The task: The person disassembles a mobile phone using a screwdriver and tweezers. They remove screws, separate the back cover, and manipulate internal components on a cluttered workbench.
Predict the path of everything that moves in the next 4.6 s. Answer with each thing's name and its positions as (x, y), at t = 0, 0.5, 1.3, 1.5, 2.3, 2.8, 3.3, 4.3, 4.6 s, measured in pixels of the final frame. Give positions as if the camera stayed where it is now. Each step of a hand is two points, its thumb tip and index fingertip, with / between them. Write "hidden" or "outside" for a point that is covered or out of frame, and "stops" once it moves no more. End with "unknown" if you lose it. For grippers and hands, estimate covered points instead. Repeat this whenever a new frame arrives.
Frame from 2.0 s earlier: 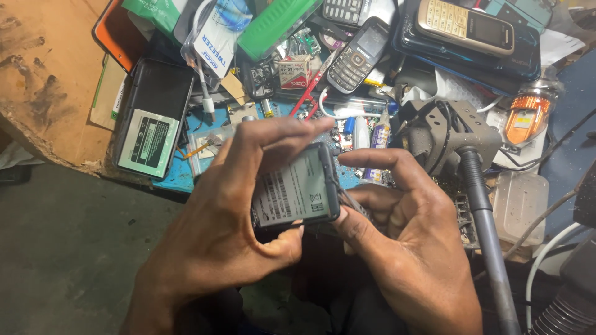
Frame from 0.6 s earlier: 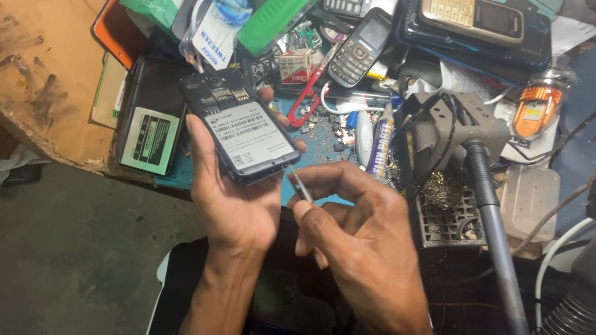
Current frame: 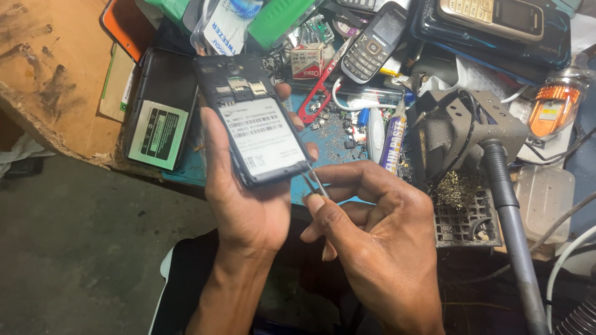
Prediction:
black smartphone with open back: (251, 119) (265, 122) (252, 112) (252, 109) (238, 106) (239, 116) (248, 119) (275, 124) (291, 130)
metal tweezers: (318, 186) (320, 181) (318, 187) (320, 187) (321, 190) (330, 182) (346, 182) (327, 189) (340, 184)
left hand: (198, 119)/(244, 78) (215, 119)/(273, 87) (197, 110)/(258, 78) (199, 106)/(264, 78) (182, 126)/(238, 73) (207, 158)/(194, 84) (211, 142)/(220, 80) (252, 138)/(258, 73) (270, 135)/(270, 70)
right hand: (310, 196)/(311, 175) (310, 187)/(323, 178) (315, 195)/(322, 190) (321, 196)/(327, 193) (313, 194)/(324, 191) (319, 186)/(333, 185) (337, 182)/(351, 178) (319, 197)/(328, 194) (357, 184)/(363, 182)

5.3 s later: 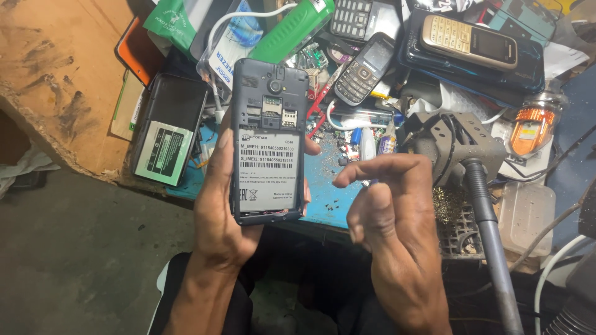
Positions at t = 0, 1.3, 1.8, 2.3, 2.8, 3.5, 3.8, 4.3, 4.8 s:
black smartphone with open back: (269, 141) (292, 159) (294, 171) (296, 165) (297, 156) (278, 160) (277, 165) (267, 175) (261, 187)
metal tweezers: (366, 183) (341, 192) (333, 198) hidden hidden (331, 194) (333, 192) (326, 195) (328, 197)
left hand: (218, 136)/(273, 106) (245, 141)/(308, 139) (257, 136)/(305, 145) (207, 132)/(291, 116) (282, 192)/(289, 103) (276, 169)/(252, 128) (282, 179)/(258, 131) (270, 169)/(237, 142) (270, 171)/(230, 159)
right hand: (380, 183)/(363, 171) (338, 200)/(342, 184) (321, 205)/(320, 155) (326, 198)/(328, 181) (338, 198)/(341, 191) (332, 213)/(342, 182) (333, 206)/(343, 187) (325, 208)/(331, 192) (323, 206)/(329, 184)

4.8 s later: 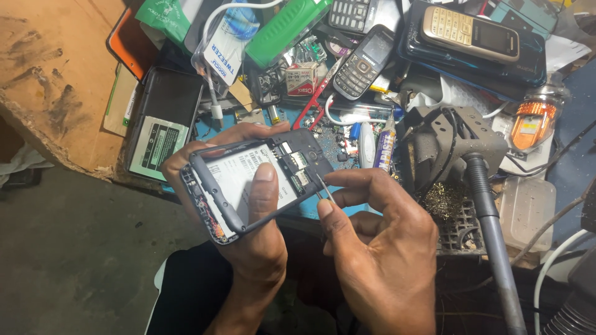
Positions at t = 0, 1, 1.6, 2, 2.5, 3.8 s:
black smartphone with open back: (258, 183) (267, 177) (250, 172) (247, 175) (248, 171) (236, 164)
metal tweezers: (327, 194) (341, 184) (328, 189) (329, 192) (336, 191) (375, 169)
left hand: (267, 167)/(225, 155) (273, 180)/(228, 140) (244, 178)/(212, 126) (246, 179)/(207, 132) (240, 176)/(211, 133) (206, 150)/(213, 121)
right hand: (322, 203)/(328, 180) (335, 192)/(346, 152) (327, 202)/(332, 161) (332, 201)/(326, 156) (334, 197)/(325, 157) (375, 169)/(349, 145)

